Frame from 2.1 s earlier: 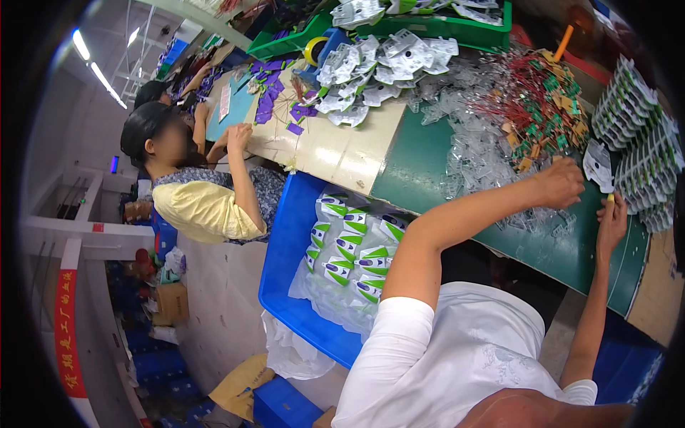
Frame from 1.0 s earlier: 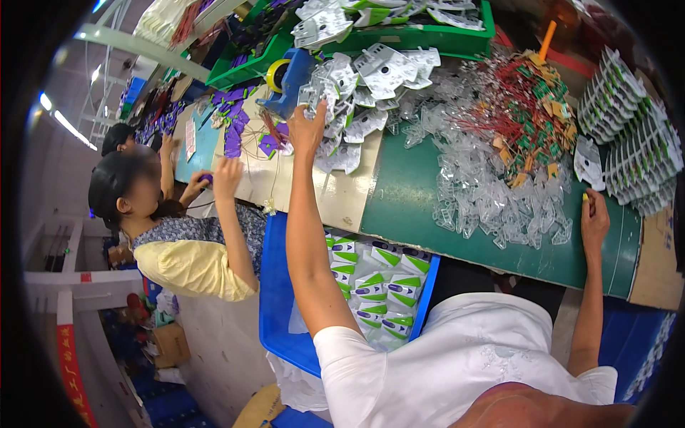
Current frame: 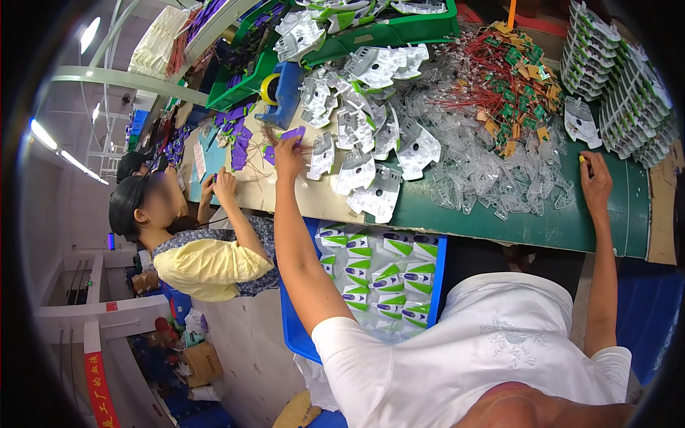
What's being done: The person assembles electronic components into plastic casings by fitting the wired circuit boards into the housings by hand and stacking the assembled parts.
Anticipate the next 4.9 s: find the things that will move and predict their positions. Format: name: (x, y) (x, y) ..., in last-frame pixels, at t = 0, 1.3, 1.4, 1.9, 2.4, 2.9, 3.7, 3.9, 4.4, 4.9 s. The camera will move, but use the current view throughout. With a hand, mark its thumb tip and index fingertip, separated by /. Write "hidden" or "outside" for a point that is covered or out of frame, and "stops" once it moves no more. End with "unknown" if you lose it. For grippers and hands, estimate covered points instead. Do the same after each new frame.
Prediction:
small circuit board with red wires: hidden hidden hidden hidden (506, 122) (532, 22) (563, 206) (567, 219) (542, 209) (541, 224)
bunch of white and green casings: (359, 128) (347, 141) (360, 136) stops
left hand: (296, 150)/(298, 136) (318, 123)/(300, 114) (318, 116)/(298, 104) (576, 383)/(612, 374) (589, 407)/(586, 385) (545, 337)/(554, 346) (505, 203)/(503, 178) (515, 196)/(512, 172) (521, 206)/(521, 197) (525, 223)/(523, 209)
right hand: (586, 162)/(584, 155) (579, 160)/(579, 152) (580, 172)/(578, 165) (504, 130)/(507, 130) (505, 124)/(507, 127) (528, 46)/(531, 54) (564, 213)/(567, 210) (566, 226)/(570, 224) (536, 210)/(526, 205) (534, 226)/(533, 223)

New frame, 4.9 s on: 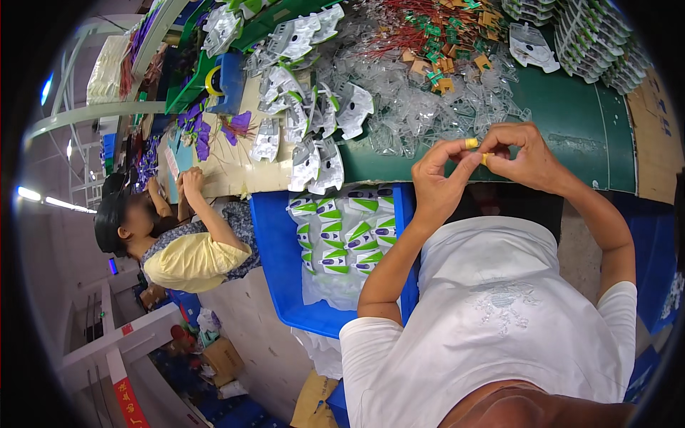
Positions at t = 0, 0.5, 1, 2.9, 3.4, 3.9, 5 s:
white and green plastic casing: (355, 109) (355, 109) (364, 111) (487, 189) (491, 190) stops
small circuit board with red wires: (495, 156) (478, 170) (514, 165) (543, 168) hidden hidden (488, 198)
left hand: (476, 158)/(470, 143) (445, 179)/(434, 152) (370, 123)/(362, 109) (464, 185)/(475, 174) (479, 183)/(484, 165) (478, 178)/(489, 150) (477, 175)/(490, 146)
right hand: (487, 159)/(485, 156) (474, 179)/(471, 174) (506, 172)/(506, 169) (504, 188)/(497, 178) (502, 174)/(504, 168) (505, 194)/(509, 180) (520, 207)/(516, 196)

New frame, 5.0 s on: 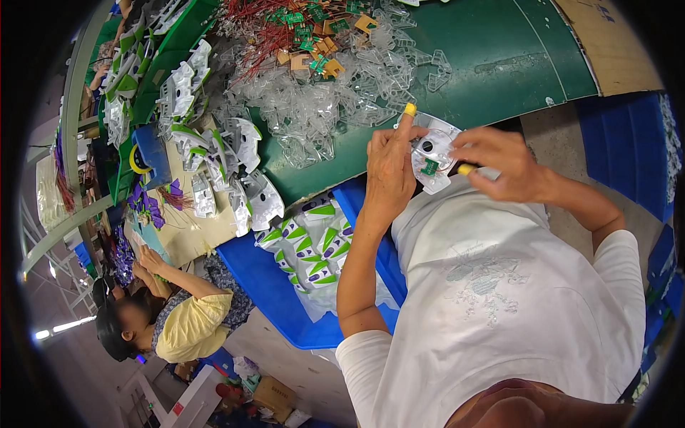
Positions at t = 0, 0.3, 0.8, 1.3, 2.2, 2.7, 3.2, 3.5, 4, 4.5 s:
white and green plastic casing: (430, 153) (433, 153) outside stops
small circuit board with red wires: (429, 167) (429, 167) outside hidden hidden hidden hidden hidden hidden hidden
small circuit board with red wires: hidden hidden hidden hidden (388, 54) (455, 112) (443, 114) (421, 127) (420, 164) (407, 142)
clear plastic insert: (422, 125) (421, 125) outside hidden hidden hidden hidden hidden hidden hidden
left hand: (409, 145)/(409, 110) (410, 148)/(408, 115) (415, 155)/(414, 139) (412, 137)/(408, 128) (407, 134)/(402, 122) (381, 137)/(373, 121) (384, 145)/(371, 130) (388, 145)/(372, 130) (405, 184)/(399, 155) (287, 215)/(268, 203)
right hand: (469, 162)/(458, 153) (470, 148)/(465, 130) outside (360, 17)/(359, 9) (384, 64)/(381, 61) (452, 116)/(443, 107) (429, 129)/(409, 111) (413, 137)/(405, 130) (415, 176)/(407, 173) (402, 150)/(402, 148)

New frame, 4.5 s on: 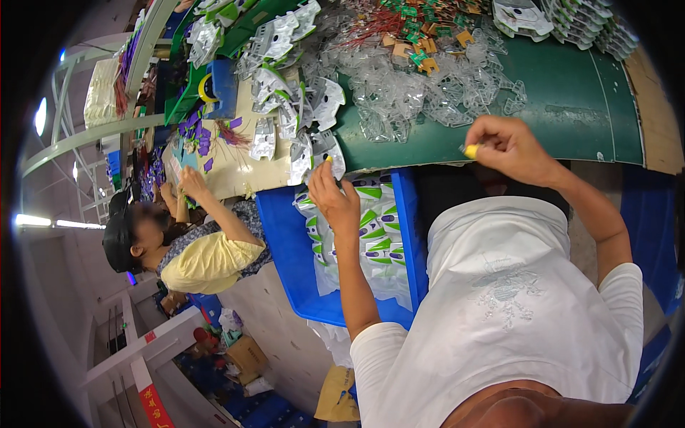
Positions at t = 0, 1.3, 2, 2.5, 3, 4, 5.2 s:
white and green plastic casing: (327, 155) (465, 167) (479, 173) (484, 168) (484, 167) (492, 165) (522, 6)
small circuit board with red wires: (476, 147) (526, 145) (531, 142) (538, 144) (544, 147) (482, 181) hidden
clear plastic insert: hidden (397, 122) (464, 144) (473, 144) (476, 141) (485, 142) hidden
left hand: (343, 180)/(330, 162) (408, 134)/(397, 127) (456, 174)/(465, 155) (466, 167)/(466, 146) (467, 163)/(467, 128) (465, 160)/(472, 126) (442, 120)/(435, 97)
right hand: (471, 153)/(470, 151) (486, 169)/(477, 161) (488, 164)/(483, 157) (499, 166)/(499, 158) (500, 169)/(505, 165) (528, 170)/(522, 155) (471, 21)/(469, 12)

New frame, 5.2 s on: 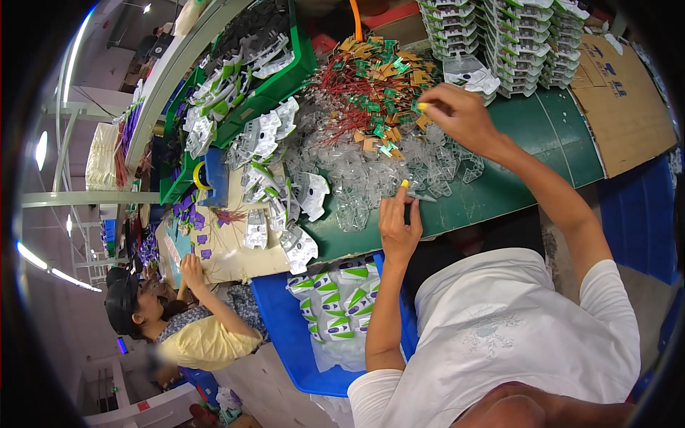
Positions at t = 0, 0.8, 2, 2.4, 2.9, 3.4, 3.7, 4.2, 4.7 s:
white and green plastic casing: hidden hidden hidden (258, 184) (258, 184) (258, 184) (258, 184) (267, 185) (287, 212)
small circuit board with red wires: (418, 108) (345, 80) (420, 158) (463, 177) (428, 198) (431, 209) (418, 213) (449, 202) (467, 182)
left hand: (413, 204)/(404, 185) (414, 199)/(405, 186) (397, 204)/(390, 198) (375, 219)/(377, 197) (399, 212)/(387, 203) (412, 222)/(398, 211) (394, 227)/(396, 214) (292, 201)/(279, 199) (309, 232)/(297, 224)
right hand: (427, 108)/(424, 100) (337, 69)/(342, 72) (417, 169)/(416, 158) (458, 187)/(455, 180) (421, 210)/(409, 201) (428, 216)/(419, 210) (408, 225)/(402, 221) (442, 209)/(442, 206) (461, 192)/(461, 191)

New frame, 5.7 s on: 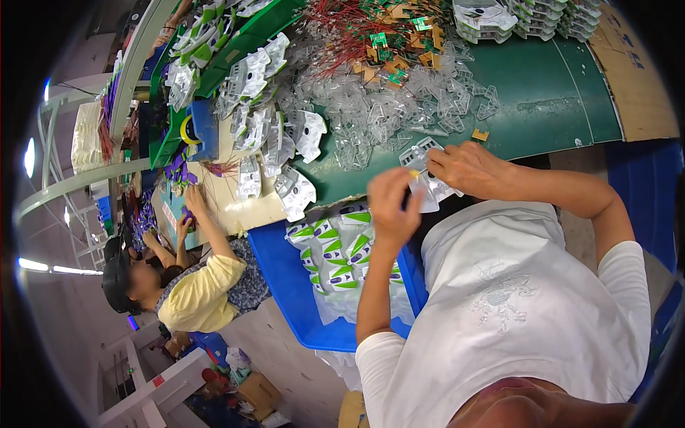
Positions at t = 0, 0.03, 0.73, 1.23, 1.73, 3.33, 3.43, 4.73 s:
white and green plastic casing: (430, 173) (429, 173) (443, 177) (447, 179) (446, 174) (447, 168) (463, 133) (475, 6)
small circuit board with red wires: (479, 135) (481, 135) (494, 134) (492, 132) hidden (447, 181) (459, 146) hidden
clear plastic insert: hidden hidden (394, 166) (431, 152) (436, 151) (431, 146) (448, 108) hidden
left hand: (417, 185)/(407, 172) (404, 178)/(394, 167) (398, 187)/(392, 175) (428, 180)/(435, 165) (434, 175)/(427, 149) (413, 166)/(410, 145) (392, 162)/(385, 144) (425, 154)/(423, 147)
right hand: (452, 176)/(447, 171) (453, 176)/(448, 171) (465, 171)/(454, 165) (458, 170)/(446, 162) (464, 165)/(462, 158) (483, 162)/(479, 151) (501, 130)/(499, 118) (480, 58)/(480, 51)

